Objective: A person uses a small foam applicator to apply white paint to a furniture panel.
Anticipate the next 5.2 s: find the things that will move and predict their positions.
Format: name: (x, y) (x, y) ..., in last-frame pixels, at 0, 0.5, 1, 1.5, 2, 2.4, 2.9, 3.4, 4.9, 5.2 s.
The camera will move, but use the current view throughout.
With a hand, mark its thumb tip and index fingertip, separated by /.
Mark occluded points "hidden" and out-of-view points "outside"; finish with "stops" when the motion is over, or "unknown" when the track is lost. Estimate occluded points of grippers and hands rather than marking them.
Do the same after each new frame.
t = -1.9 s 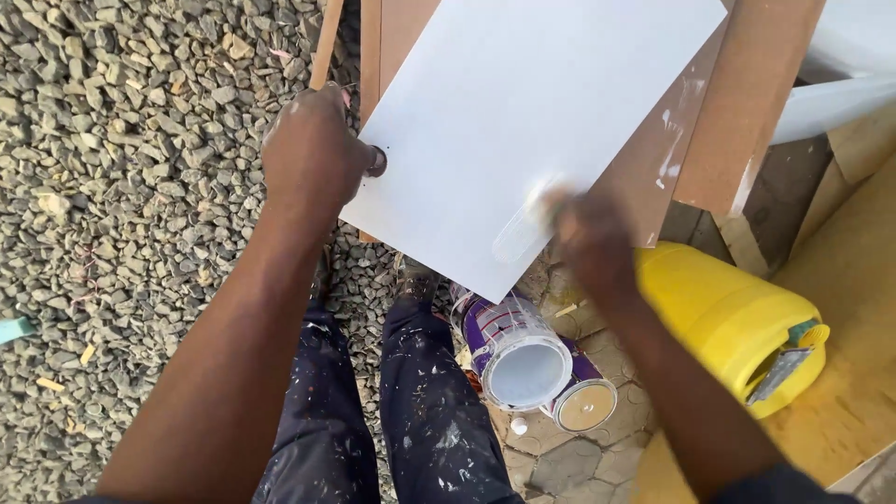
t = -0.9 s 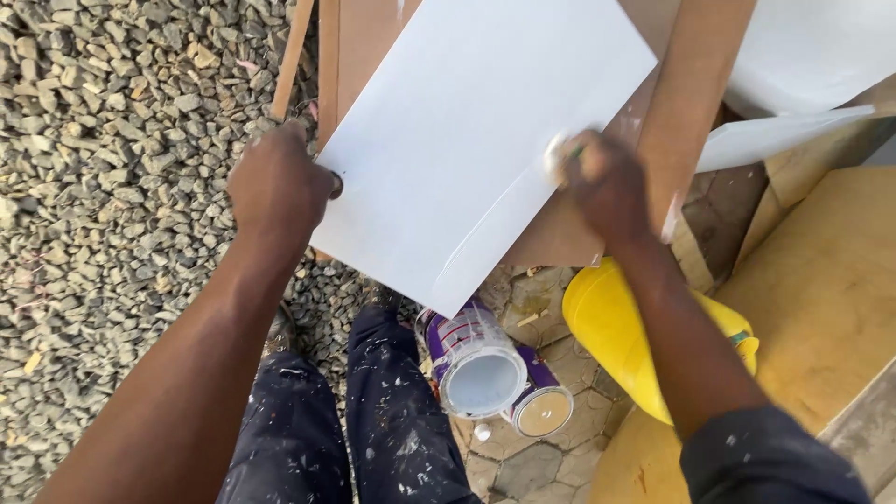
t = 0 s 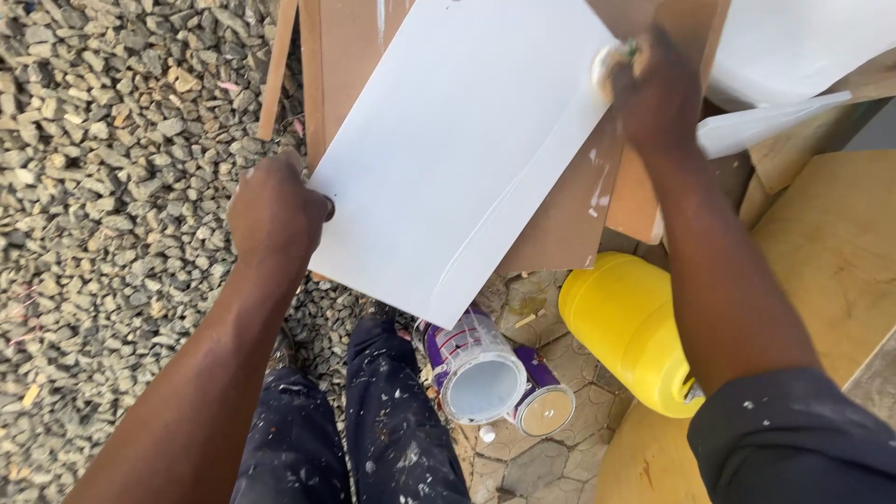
small foam paint applicator: (612, 70) (463, 285) (556, 139) (510, 190) (458, 245) (413, 396) (487, 385) hidden (491, 217) (483, 184)
left hand: (313, 214)/(307, 197) (322, 210)/(304, 188) (323, 210)/(305, 185) (320, 213)/(301, 195) (304, 217)/(299, 202) (296, 212)/(284, 182) (433, 450)/(437, 432) (422, 430)/(425, 408) (320, 220)/(268, 118) (318, 222)/(298, 93)
right hand: (620, 69)/(628, 62) (476, 292)/(473, 292) (553, 138)/(571, 136) (516, 183)/(520, 183) (471, 236)/(475, 251) (432, 402)/(418, 379) (472, 385)/(485, 376) (474, 363)/(476, 366) (493, 222)/(501, 205) (475, 204)/(483, 214)

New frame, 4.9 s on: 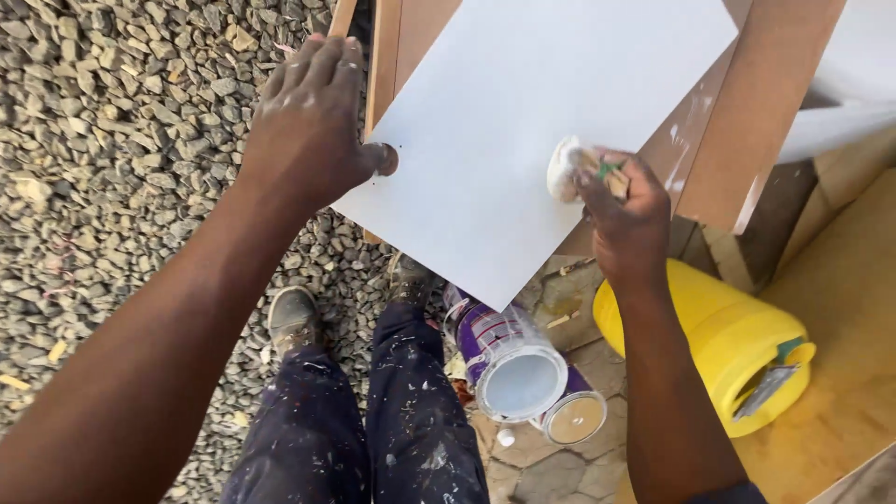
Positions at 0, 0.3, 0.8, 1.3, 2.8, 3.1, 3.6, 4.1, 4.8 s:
small foam paint applicator: (575, 171) (567, 136) outside (518, 228) (618, 85) (476, 246) (492, 225) outside (454, 383)
left hand: (391, 159)/(352, 37) (385, 164)/(385, 13) (388, 172)/(402, 14) (392, 170)/(404, 11) (386, 164)/(399, 10) (389, 160)/(406, 6) (381, 155)/(401, 8) (382, 150)/(405, 13) (355, 137)/(370, 62)
right hand: (580, 174)/(586, 159) (555, 159)/(562, 170) outside (546, 230)/(534, 222) (624, 76)/(633, 84) (497, 239)/(486, 235) (524, 208)/(525, 214) outside (455, 389)/(465, 369)

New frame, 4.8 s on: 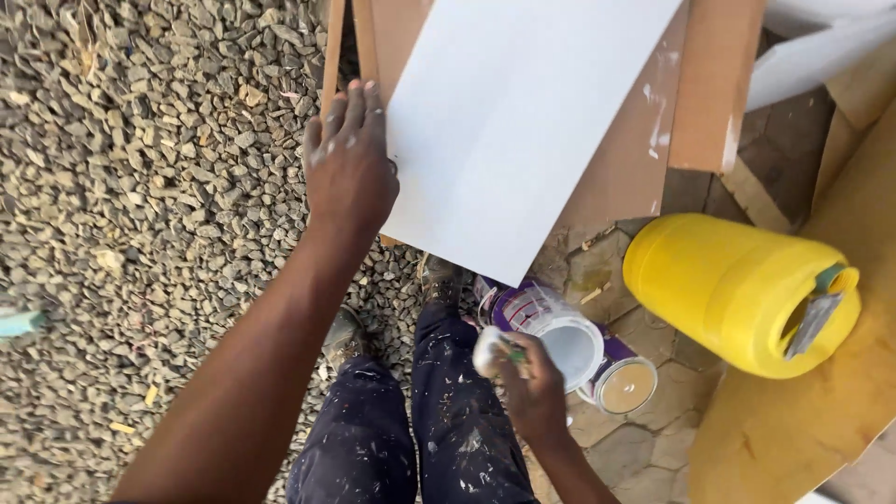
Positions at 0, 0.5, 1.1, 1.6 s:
small foam paint applicator: (496, 353) (563, 362) (555, 358) (549, 356)
left hand: (369, 150)/(370, 85) (515, 416)/(519, 372) (524, 412)/(523, 376) (527, 390)/(531, 360)
right hand: (497, 357)/(504, 340) (556, 359)/(569, 352) (546, 333)/(549, 338) (560, 354)/(556, 352)

